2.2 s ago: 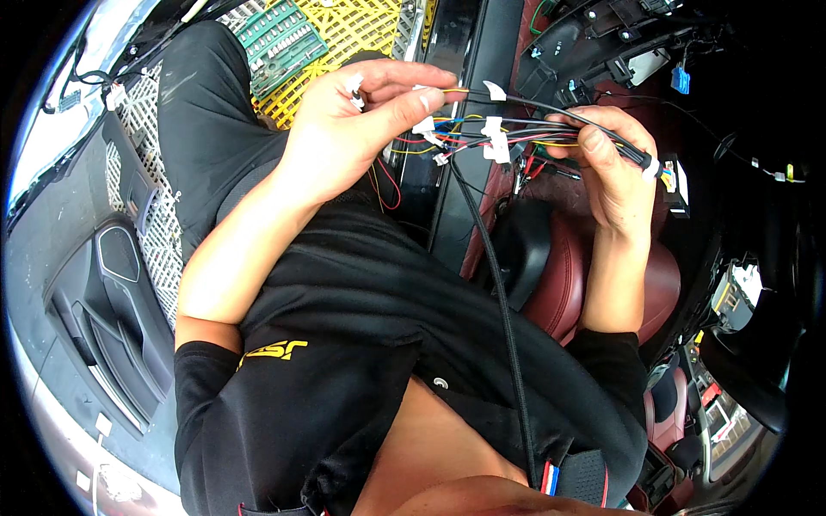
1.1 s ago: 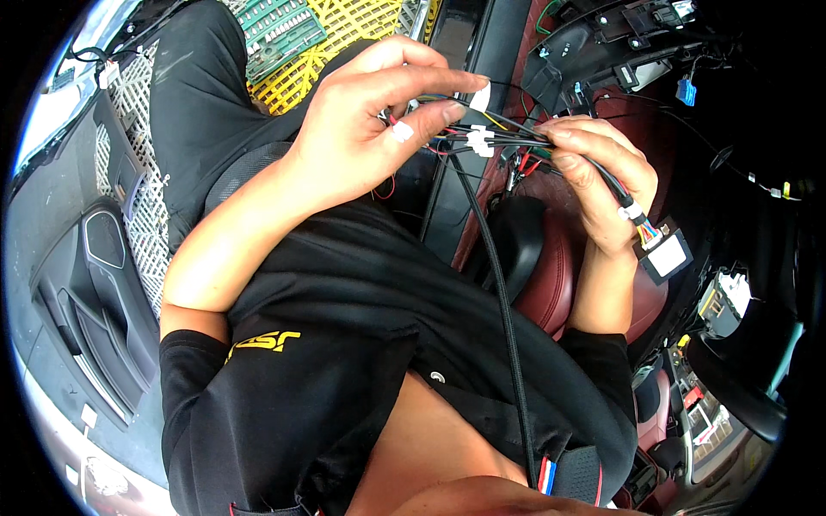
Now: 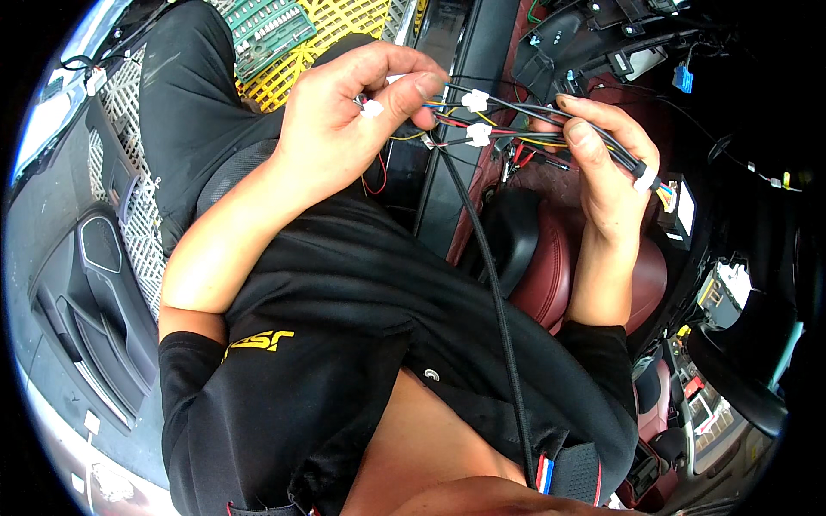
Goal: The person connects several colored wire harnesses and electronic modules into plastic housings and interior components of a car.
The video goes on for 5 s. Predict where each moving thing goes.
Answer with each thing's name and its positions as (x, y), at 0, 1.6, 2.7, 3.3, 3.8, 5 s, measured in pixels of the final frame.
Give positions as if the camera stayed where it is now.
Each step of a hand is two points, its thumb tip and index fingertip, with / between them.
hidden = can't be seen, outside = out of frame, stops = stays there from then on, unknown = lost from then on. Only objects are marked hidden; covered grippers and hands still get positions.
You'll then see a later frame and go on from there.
multicolored wire harness with black module: (549, 123) (552, 114) (586, 119) (582, 112) (572, 152) (681, 135)
thin black cable with white connector: (365, 102) (332, 71) (310, 4) outside outside (413, 30)
left hand: (425, 86)/(436, 76) (415, 63)/(449, 37) outside (320, 27)/outside (310, 28)/(314, 8) (318, 31)/(325, 15)
right hand: (570, 127)/(559, 97) (588, 110)/(572, 86) (628, 107)/(615, 81) (599, 107)/(575, 83) (573, 172)/(562, 138) (725, 153)/(718, 119)

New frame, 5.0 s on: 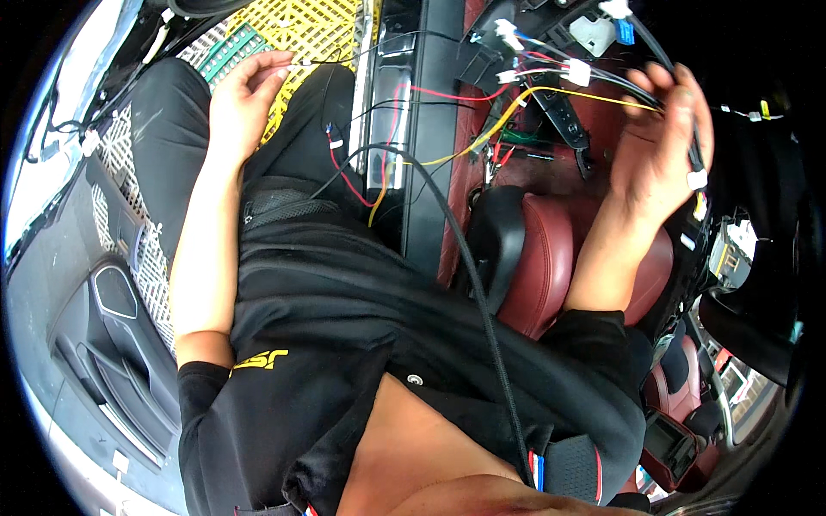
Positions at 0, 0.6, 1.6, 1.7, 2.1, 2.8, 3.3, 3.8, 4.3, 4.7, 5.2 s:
multicolored wire harness with black module: (639, 93) (635, 128) (519, 164) (491, 173) (460, 140) (404, 86) (382, 94) (372, 97) (369, 100) (340, 93) (360, 99)
thin black cable with white connector: (361, 54) (372, 43) (428, 34) (428, 34) (428, 34) (428, 34) (428, 34) (428, 34) (428, 34) hidden hidden
left hand: (283, 71)/(287, 55) (285, 67)/(288, 51) (348, 95)/(354, 65) (414, 158)/(427, 105) (419, 103)/(436, 95) (374, 65)/(383, 52) (368, 75)/(365, 58) (404, 101)/(390, 86) (404, 98)/(393, 99) (358, 65)/(365, 63) (394, 82)/(395, 85)
right hand: (688, 98)/(675, 66) (694, 117)/(674, 78) (472, 188)/(501, 182) (464, 205)/(488, 183) (464, 188)/(480, 164) (488, 134)/(472, 96) (512, 107)/(487, 91) (513, 112)/(492, 104) (495, 137)/(484, 95) (499, 114)/(474, 88) (468, 145)/(465, 122)

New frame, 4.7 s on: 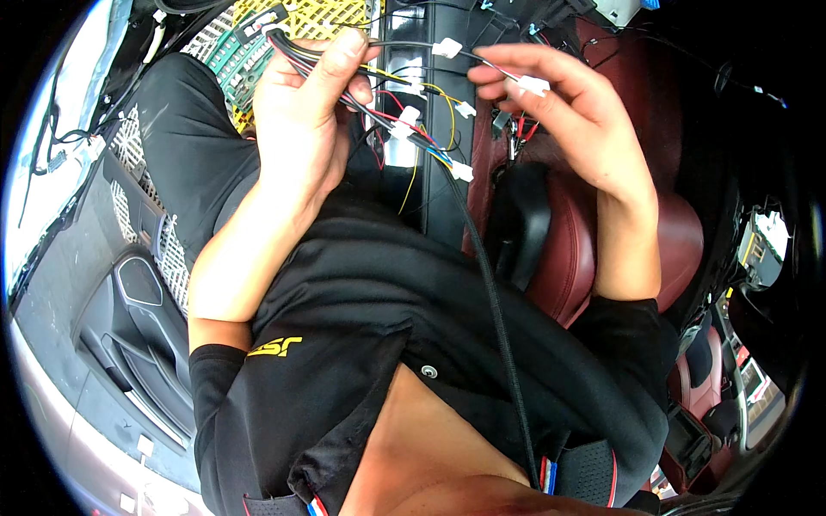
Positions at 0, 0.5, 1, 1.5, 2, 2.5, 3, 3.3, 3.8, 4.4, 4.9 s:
multicolored wire harness with black module: (333, 72) (356, 76) (375, 80) (373, 81) (364, 78) (362, 84) (367, 77) (371, 77) (372, 76) (376, 80) (382, 85)
left hand: (348, 41)/(357, 38) (390, 55)/(393, 58) (409, 63)/(413, 66) (413, 63)/(417, 65) (408, 63)/(408, 64) (389, 76)/(379, 67) (394, 72)/(389, 57) (406, 81)/(398, 52) (409, 88)/(391, 53) (408, 94)/(377, 56) (423, 107)/(394, 61)
right hand: (512, 83)/(483, 56) (480, 118)/(475, 93) (488, 102)/(486, 88) (497, 108)/(477, 96) (498, 123)/(479, 100) (485, 176)/(458, 83) (490, 137)/(472, 65) (492, 128)/(480, 52) (495, 135)/(477, 67) (496, 123)/(481, 49) (497, 133)/(479, 55)

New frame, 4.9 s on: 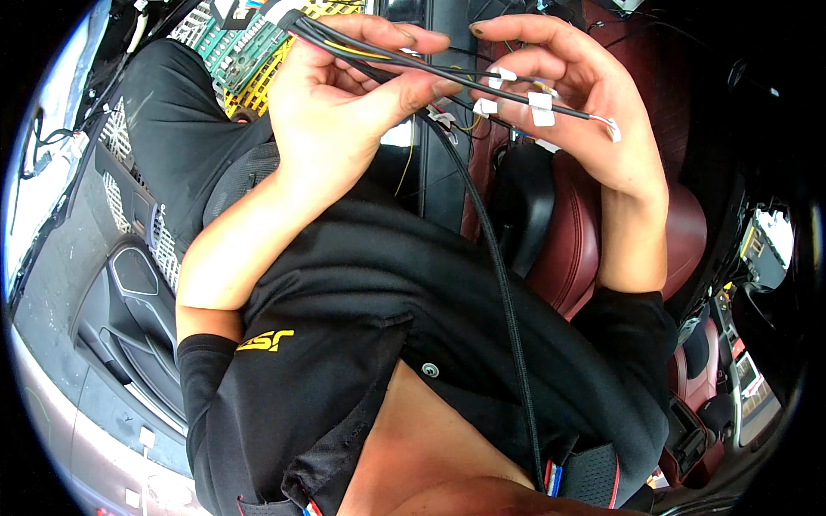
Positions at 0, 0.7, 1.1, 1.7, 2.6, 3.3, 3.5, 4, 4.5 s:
multicolored wire harness with black module: (374, 59) (379, 56) (370, 48) (384, 29) (363, 53) (364, 23) (353, 21) (370, 17) (374, 16)
left hand: (420, 84)/(388, 34) (419, 78)/(389, 34) (414, 66)/(387, 27) (363, 14)/(402, 10) (340, 1)/(374, 4) outside outside outside outside
right hand: (502, 114)/(483, 28) (516, 86)/(491, 32) (506, 102)/(470, 47) (517, 67)/(494, 49) (535, 27)/outside (509, 71)/(490, 50) (501, 84)/(480, 57) (485, 123)/(460, 81) (482, 128)/(461, 80)

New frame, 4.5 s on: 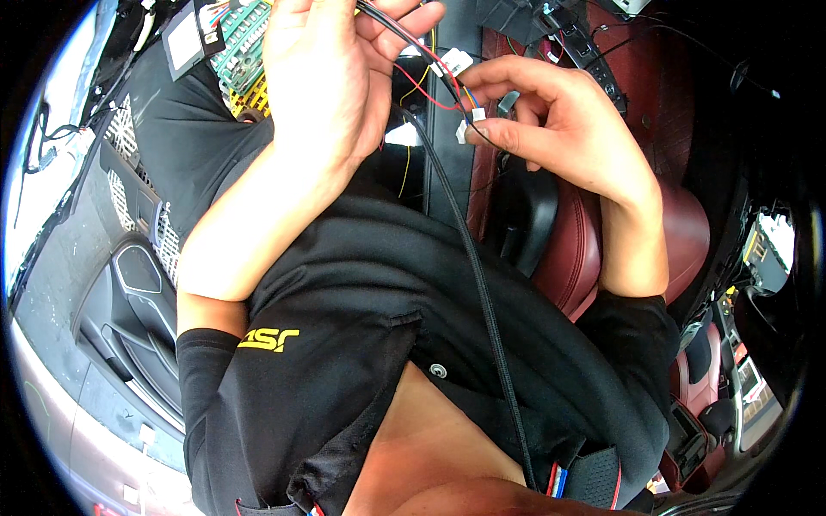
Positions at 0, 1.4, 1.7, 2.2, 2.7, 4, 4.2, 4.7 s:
multicolored wire harness with black module: (381, 18) (389, 16) (368, 5) (233, 4) (257, 11) (293, 130) (266, 126) (162, 225)
left hand: outside outside outside outside outside (288, 78)/(312, 57) (248, 61)/(272, 42) (140, 176)/(157, 153)
right hand: (487, 130)/(466, 82) (531, 53)/(517, 32) (564, 49)/(554, 32) (579, 121)/(574, 94) (558, 64)/(542, 28) (588, 73)/(581, 46) (559, 72)/(552, 51) (531, 70)/(529, 72)

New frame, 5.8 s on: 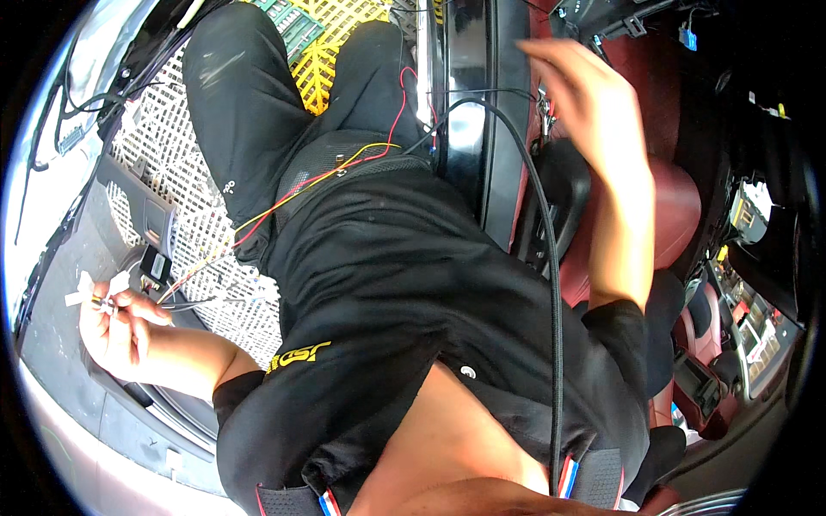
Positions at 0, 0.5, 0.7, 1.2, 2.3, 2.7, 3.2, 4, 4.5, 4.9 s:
multicolored wire harness with black module: (170, 294) (185, 336) (170, 319) (188, 204) (287, 134) (321, 136) (312, 134) (381, 117) (283, 151) (255, 160)
thin black cable with white connector: hidden hidden hidden (392, 8) (669, 297) (695, 256) (675, 220) (396, 138) (481, 60) (490, 47)
left hand: (109, 319)/(99, 275) (132, 365)/(133, 337) (111, 350)/(112, 325) (156, 164)/(163, 122) (288, 70)/(304, 47) (340, 71)/(359, 49) (334, 71)/(349, 46) (440, 149)/(440, 123) (156, 132)/(173, 98) (119, 153)/(141, 111)
right hand: (545, 66)/(534, 46) (415, 78)/(394, 72) (413, 61)/(400, 52) (384, 17)/(380, 8) (678, 515)/(696, 513) (720, 352)/(734, 334) (735, 264)/(734, 243) (459, 171)/(469, 135) (571, 102)/(580, 88) (660, 115)/(667, 105)

